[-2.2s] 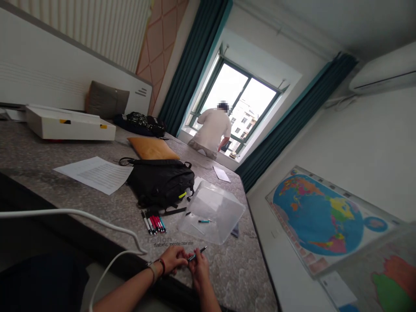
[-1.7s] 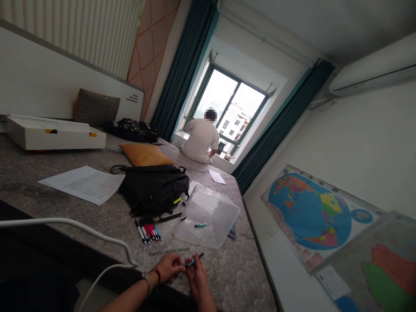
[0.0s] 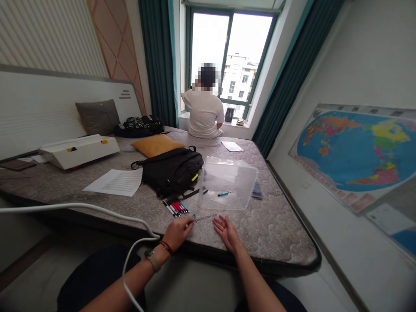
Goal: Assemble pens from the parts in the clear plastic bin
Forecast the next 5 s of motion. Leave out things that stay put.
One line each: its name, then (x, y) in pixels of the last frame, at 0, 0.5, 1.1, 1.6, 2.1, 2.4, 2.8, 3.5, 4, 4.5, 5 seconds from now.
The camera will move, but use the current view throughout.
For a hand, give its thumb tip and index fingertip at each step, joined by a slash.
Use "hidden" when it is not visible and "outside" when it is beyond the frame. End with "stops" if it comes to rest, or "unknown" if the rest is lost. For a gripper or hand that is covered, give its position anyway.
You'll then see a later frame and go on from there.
teal pen with black grip: (193, 218) (170, 210) stops
teal pen barrel: (223, 194) (223, 194) (223, 194) (223, 194) (221, 194) (221, 195) (215, 216) (210, 222) stops
left hand: (192, 225)/(194, 223) (173, 221)/(173, 219) (177, 217)/(179, 215) (207, 225)/(212, 219) (206, 226)/(212, 219) (206, 227)/(212, 219) (206, 224)/(212, 210) (207, 223)/(212, 219) stops
right hand: (226, 215)/(219, 216) (228, 217)/(221, 215) (227, 213)/(218, 213) (219, 211)/(217, 215) (226, 194)/(223, 193) (225, 195)/(224, 195) (212, 216)/(211, 215) (221, 200)/(219, 199) (212, 192)/(210, 191) (206, 189)/(204, 189) (204, 190)/(203, 189)

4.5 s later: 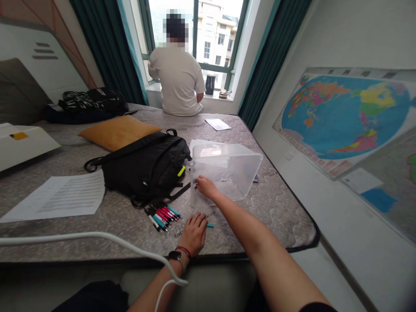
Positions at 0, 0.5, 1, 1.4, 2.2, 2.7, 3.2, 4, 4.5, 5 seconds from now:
right hand: (198, 185)/(196, 184) (196, 186)/(194, 184) (196, 187)/(194, 186) (199, 185)/(197, 185) (213, 182)/(212, 184) (202, 188)/(203, 186) (214, 209)/(217, 210) (240, 218)/(238, 210) (232, 224)/(231, 219) (233, 221)/(230, 221)

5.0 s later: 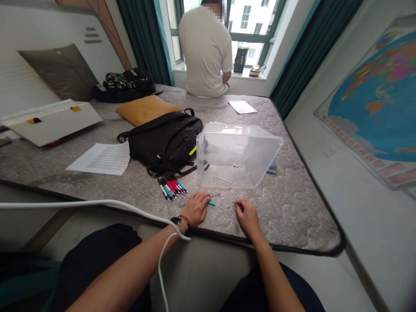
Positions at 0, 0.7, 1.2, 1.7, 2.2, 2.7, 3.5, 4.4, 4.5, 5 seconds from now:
left hand: (207, 206)/(214, 201) (198, 204)/(203, 193) (174, 199)/(173, 183) (171, 201)/(162, 182) (174, 200)/(166, 183) (178, 199)/(170, 183) (183, 194)/(182, 178) (181, 190)/(184, 181) (181, 190)/(184, 182) (179, 191)/(180, 179)
right hand: (238, 205)/(234, 205) (236, 202)/(236, 202) (236, 201)/(236, 201) (237, 200)/(236, 200) (237, 199)/(236, 200) (237, 199)/(236, 200) (242, 197)/(240, 198) (246, 194)/(245, 194) stops

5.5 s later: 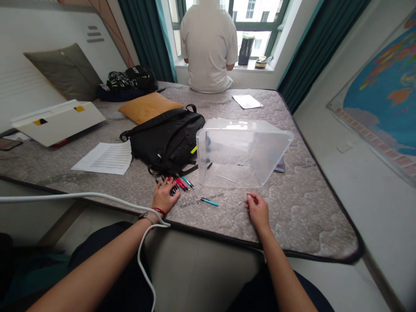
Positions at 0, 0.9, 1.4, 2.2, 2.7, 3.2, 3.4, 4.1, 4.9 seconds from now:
left hand: (178, 191)/(177, 183) (178, 194)/(179, 186) (182, 201)/(184, 194) (182, 202)/(183, 194) (182, 202)/(183, 195) (181, 202)/(183, 196) (181, 201)/(183, 196) (178, 205)/(180, 193) (177, 198)/(181, 189)

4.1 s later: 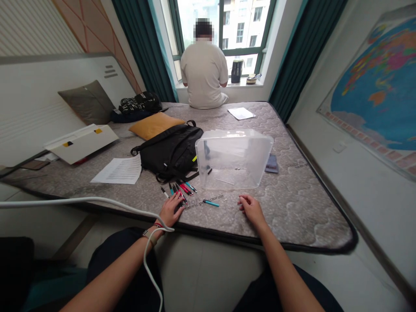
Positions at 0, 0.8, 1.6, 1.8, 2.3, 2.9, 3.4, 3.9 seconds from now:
red pen with black grip: hidden (179, 191) (223, 207) (234, 210) (247, 212) (247, 211) (246, 213) (245, 214)
teal pen with black grip: (190, 186) (190, 186) (190, 186) (190, 186) (193, 189) (174, 188) (153, 187) hidden
left hand: (183, 207)/(184, 196) (182, 201)/(185, 193) (227, 210)/(228, 206) (225, 210)/(221, 202) (190, 192)/(195, 188) (192, 182)/(195, 181) (149, 175)/(151, 187) (159, 195)/(156, 199)
right hand: (241, 198)/(239, 198) (240, 198)/(238, 198) (227, 201)/(222, 201) (245, 193)/(241, 197) (255, 193)/(253, 196) (254, 189)/(249, 192) (250, 191)/(246, 193) (247, 192)/(243, 194)

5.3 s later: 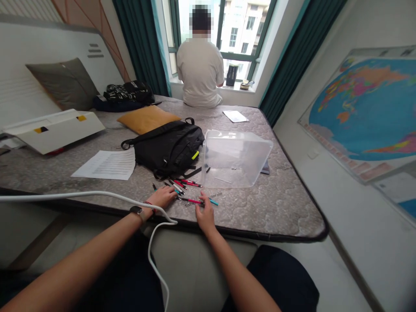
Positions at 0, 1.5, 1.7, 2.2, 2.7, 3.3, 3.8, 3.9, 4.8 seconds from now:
teal pen with black grip: hidden (157, 197) (158, 195) (159, 192) (161, 188) stops
white pen with black grip: (155, 187) hidden (138, 190) (144, 195) stops
left hand: (174, 196)/(177, 196) (156, 201)/(158, 199) (152, 202)/(156, 198) (176, 196)/(179, 190) (181, 196)/(181, 196) (181, 196)/(181, 196) (187, 192)/(184, 189) (188, 193)/(185, 191) (188, 187)/(186, 186)
right hand: (197, 204)/(198, 197) (249, 203)/(248, 202) stops

